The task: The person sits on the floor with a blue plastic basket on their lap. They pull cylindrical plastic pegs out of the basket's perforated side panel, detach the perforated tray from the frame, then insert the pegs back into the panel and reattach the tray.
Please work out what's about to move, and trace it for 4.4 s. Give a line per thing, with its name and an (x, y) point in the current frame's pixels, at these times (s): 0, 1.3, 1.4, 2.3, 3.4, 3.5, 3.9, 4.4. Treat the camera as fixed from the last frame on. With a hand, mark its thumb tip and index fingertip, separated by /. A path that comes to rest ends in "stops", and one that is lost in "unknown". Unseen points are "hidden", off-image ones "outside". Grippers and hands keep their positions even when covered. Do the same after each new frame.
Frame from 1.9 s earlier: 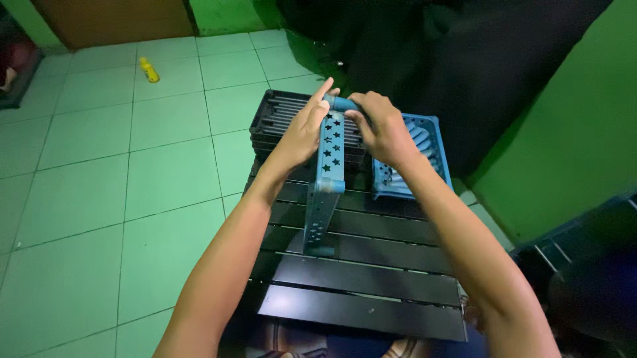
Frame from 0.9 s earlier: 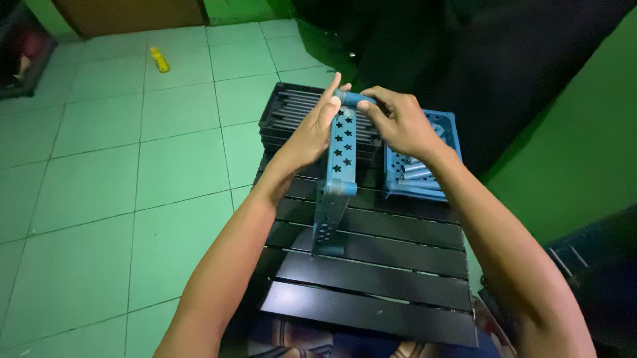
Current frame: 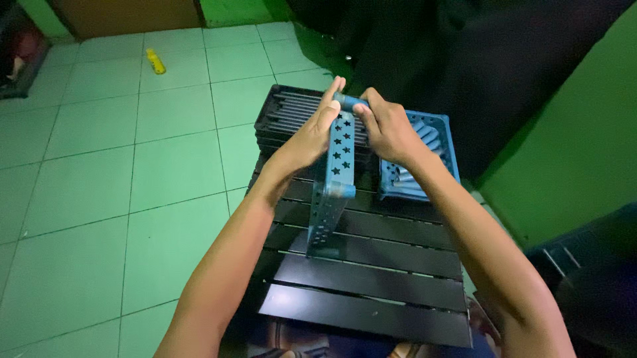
blue star-perforated tray with legs: (333, 179) (315, 182) (315, 181) (315, 173) (312, 178) (311, 181) stops
blue cylindrical peg: (354, 103) (321, 101) (319, 98) (320, 93) (321, 95) (321, 95) (317, 102) (320, 102)
left hand: (334, 104)/(337, 78) (297, 102)/(314, 96) (295, 99)/(313, 94) (295, 96)/(313, 91) (304, 101)/(305, 75) (299, 108)/(301, 84) (317, 145)/(330, 132) (320, 157)/(327, 126)
right hand: (357, 106)/(365, 110) (407, 146)/(415, 135) (404, 145)/(414, 131) (395, 132)/(396, 121) (374, 172)/(360, 164) (366, 179)/(353, 167) (357, 188)/(355, 165) (356, 191)/(355, 174)

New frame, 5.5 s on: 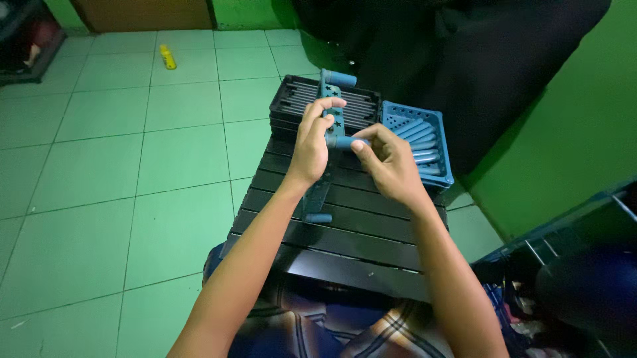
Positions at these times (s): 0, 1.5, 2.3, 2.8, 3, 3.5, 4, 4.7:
blue star-perforated tray with legs: (328, 147) (327, 148) (330, 149) (331, 147) (331, 143) (334, 146) (342, 148) (381, 176)
blue cylindrical peg: (342, 79) (342, 80) (344, 83) (346, 84) (345, 83) (346, 82) (355, 85) hidden
blue cylindrical peg: (351, 143) (351, 143) (350, 146) (356, 150) (352, 147) (358, 149) (364, 148) (447, 211)
left hand: (326, 118)/(342, 105) (324, 119)/(340, 109) (328, 123)/(341, 114) (332, 126)/(347, 118) (327, 123)/(343, 114) (335, 124)/(350, 115) (345, 125)/(358, 106) (326, 161)/(312, 147)
right hand: (352, 145)/(354, 142) (352, 148)/(353, 151) (353, 143)/(354, 150) (346, 160)/(360, 145) (350, 151)/(356, 147) (351, 162)/(355, 142) (363, 145)/(365, 151) (443, 170)/(434, 178)

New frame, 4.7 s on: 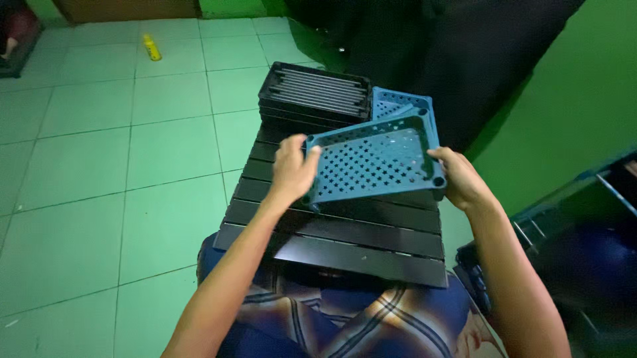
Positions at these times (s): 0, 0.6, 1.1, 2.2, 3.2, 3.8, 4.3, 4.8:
blue star-perforated tray with legs: (372, 161) (328, 67) (320, 69) (322, 76) (326, 77) (326, 82) stops
blue perforated tray of pegs: (404, 117) (404, 117) (404, 117) (404, 117) (404, 117) (404, 117) (410, 131) (414, 144)
blue cylindrical peg: (438, 194) (378, 123) (369, 111) (377, 105) stops
left hand: (318, 147)/(303, 134) (262, 66)/(268, 73) (263, 66)/(266, 74) (284, 91)/(277, 88) (284, 84)/(265, 69) (366, 159)/(361, 145) (372, 159)/(372, 150) (372, 178)/(370, 157)
right hand: (433, 154)/(424, 162) (388, 83)/(377, 88) (372, 77)/(366, 84) (377, 76)/(373, 77) (403, 83)/(392, 88) (438, 158)/(452, 153) (436, 168)/(438, 173) (432, 183)/(440, 181)

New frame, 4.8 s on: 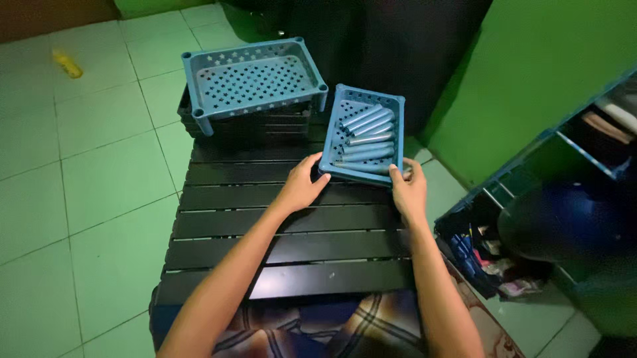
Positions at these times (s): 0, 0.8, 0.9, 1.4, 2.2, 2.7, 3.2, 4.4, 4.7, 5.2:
blue perforated tray of pegs: (364, 134) (332, 171) (332, 171) (317, 171) (314, 169) (309, 172) (303, 185) (293, 209) (290, 213) (295, 218)
empty blue star-perforated tray: (358, 177) (335, 183) (335, 183) (318, 182) (315, 180) (308, 184) (300, 197) (290, 221) (288, 226) (294, 228)
left hand: (329, 176)/(323, 153) (266, 172)/(258, 166) (275, 178)/(263, 175) (258, 171)/(252, 167) (266, 210)/(240, 172) (250, 197)/(242, 176) (233, 192)/(233, 177) (215, 183)/(218, 174) (211, 178)/(214, 170) (218, 175)/(225, 168)
right hand: (393, 168)/(401, 163) (318, 229)/(309, 222) (313, 233)/(306, 222) (387, 193)/(396, 177) (371, 194)/(379, 182) (366, 203)/(374, 189) (379, 180)/(385, 164) (384, 205)/(366, 206) (357, 181)/(343, 186) (292, 155)/(284, 144)

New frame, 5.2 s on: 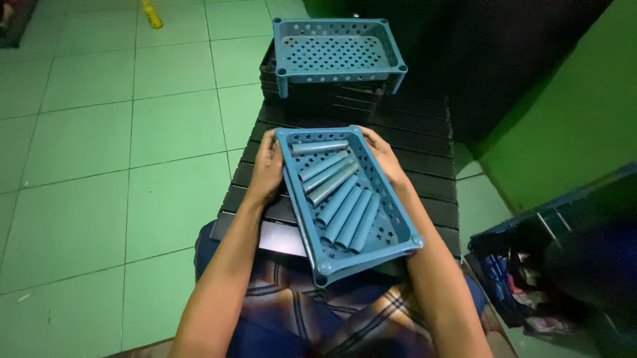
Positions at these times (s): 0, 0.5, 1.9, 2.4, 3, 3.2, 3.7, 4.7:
blue perforated tray of pegs: (343, 197) (340, 195) (439, 157) (436, 140) (423, 120) (425, 119) stops
empty blue star-perforated tray: (340, 207) (338, 206) (334, 204) (328, 200) (329, 204) (329, 204) (331, 191) (371, 164)
left hand: (281, 140)/(287, 135) (278, 137)/(289, 134) (281, 154)/(276, 142) (262, 157)/(263, 152) (264, 156)/(266, 153) (264, 158)/(266, 152) (267, 158)/(265, 150) (263, 119)/(274, 110)
right hand: (356, 135)/(348, 123) (353, 132)/(352, 123) (479, 137)/(479, 147) (467, 115)/(472, 120) (451, 97)/(457, 102) (458, 93)/(464, 102) (427, 171)/(435, 165) (419, 216)/(403, 206)

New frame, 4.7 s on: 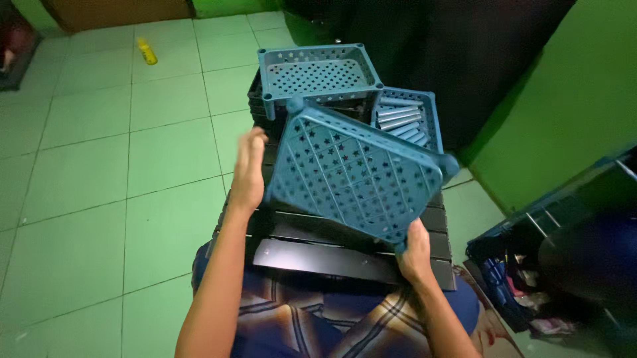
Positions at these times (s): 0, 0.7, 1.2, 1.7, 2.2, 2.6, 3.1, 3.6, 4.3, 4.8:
empty blue star-perforated tray: (356, 176) (335, 198) (336, 198) (341, 199) (342, 202) (344, 201) (343, 203) (342, 200) (343, 200) (339, 194)
short blue cylindrical peg: hidden hidden hidden hidden hidden hidden hidden (401, 104) (402, 146) (403, 172)
left hand: (253, 141)/(263, 133) (277, 171)/(278, 167) (290, 164)/(287, 166) (294, 161)/(294, 150) (296, 162)/(295, 151) (296, 161)/(295, 150) (296, 162)/(294, 150) (296, 160)/(294, 149) (302, 162)/(293, 154) (286, 154)/(289, 143)
right hand: (406, 221)/(391, 214) (391, 212)/(395, 209) (391, 215)/(397, 207) (421, 196)/(425, 195) (421, 121)/(427, 117) (402, 104)/(402, 95) (396, 106)/(396, 99) (400, 113)/(393, 104) (407, 150)/(409, 160) (407, 177)/(405, 187)

